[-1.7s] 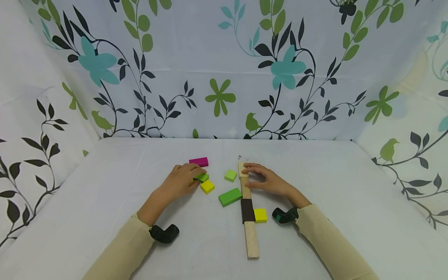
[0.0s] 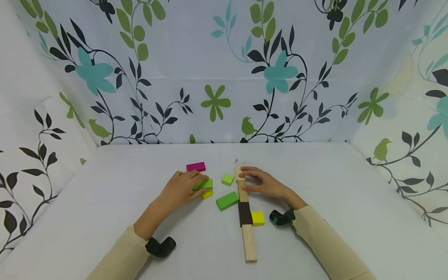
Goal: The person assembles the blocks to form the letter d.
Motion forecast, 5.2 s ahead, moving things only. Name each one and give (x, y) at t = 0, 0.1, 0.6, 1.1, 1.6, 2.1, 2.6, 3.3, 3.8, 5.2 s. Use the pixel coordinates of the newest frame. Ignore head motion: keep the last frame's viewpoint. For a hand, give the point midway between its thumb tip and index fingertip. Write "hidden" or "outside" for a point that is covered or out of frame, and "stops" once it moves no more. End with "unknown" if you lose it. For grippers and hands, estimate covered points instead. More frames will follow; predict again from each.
light green rectangular block: (203, 184) (204, 185) (206, 190) (205, 195) (204, 203) (206, 208) stops
left hand: (203, 185) (204, 187) (206, 191) (205, 196) (203, 204) (207, 208) (208, 206) (209, 206) (202, 198) (183, 188)

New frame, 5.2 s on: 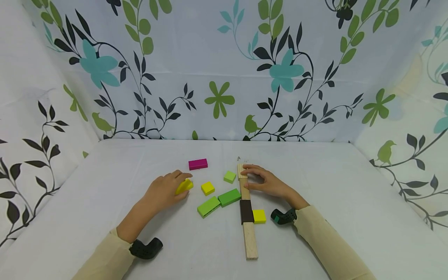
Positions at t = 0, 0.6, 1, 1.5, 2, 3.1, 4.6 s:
long yellow rectangular block: (183, 187) (183, 188) (186, 189) (188, 193) (189, 197) (187, 208) (185, 220)
left hand: (186, 184) (184, 188) (186, 189) (189, 192) (190, 196) (188, 207) (186, 223)

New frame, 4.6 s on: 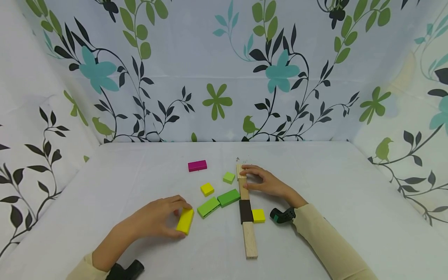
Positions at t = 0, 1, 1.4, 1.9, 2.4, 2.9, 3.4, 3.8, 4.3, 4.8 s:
long yellow rectangular block: (185, 221) (192, 226) stops
left hand: (185, 223) (193, 228) (194, 227) (192, 216) (185, 203) (191, 189) (194, 180) (194, 171) stops

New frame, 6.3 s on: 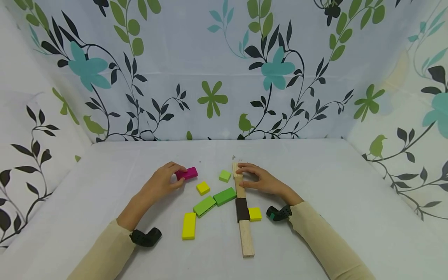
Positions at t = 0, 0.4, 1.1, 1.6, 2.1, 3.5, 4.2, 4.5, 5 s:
magenta rectangular block: (186, 174) (187, 175) (193, 183) (198, 192) (203, 201) (206, 226) (206, 242) (204, 249) (202, 253)
left hand: (181, 176) (182, 178) (187, 186) (193, 193) (198, 202) (200, 226) (197, 242) (196, 247) (197, 251)

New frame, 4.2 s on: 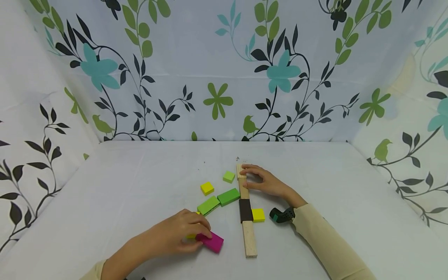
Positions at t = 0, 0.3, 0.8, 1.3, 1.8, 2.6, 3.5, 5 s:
magenta rectangular block: (210, 241) (208, 248) (206, 251) stops
left hand: (202, 241) (200, 246) (201, 250) (200, 250) (202, 250) (203, 223) (202, 201) (201, 192)

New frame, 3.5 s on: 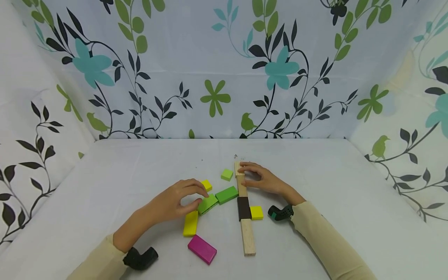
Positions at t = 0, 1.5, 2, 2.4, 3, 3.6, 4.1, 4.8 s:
small yellow square block: (206, 185) (203, 189) (201, 190) (200, 191) (205, 197) (216, 211) (222, 226) (225, 252)
left hand: (200, 200) (199, 191) (197, 193) (195, 194) (201, 201) (212, 214) (217, 229) (222, 253)

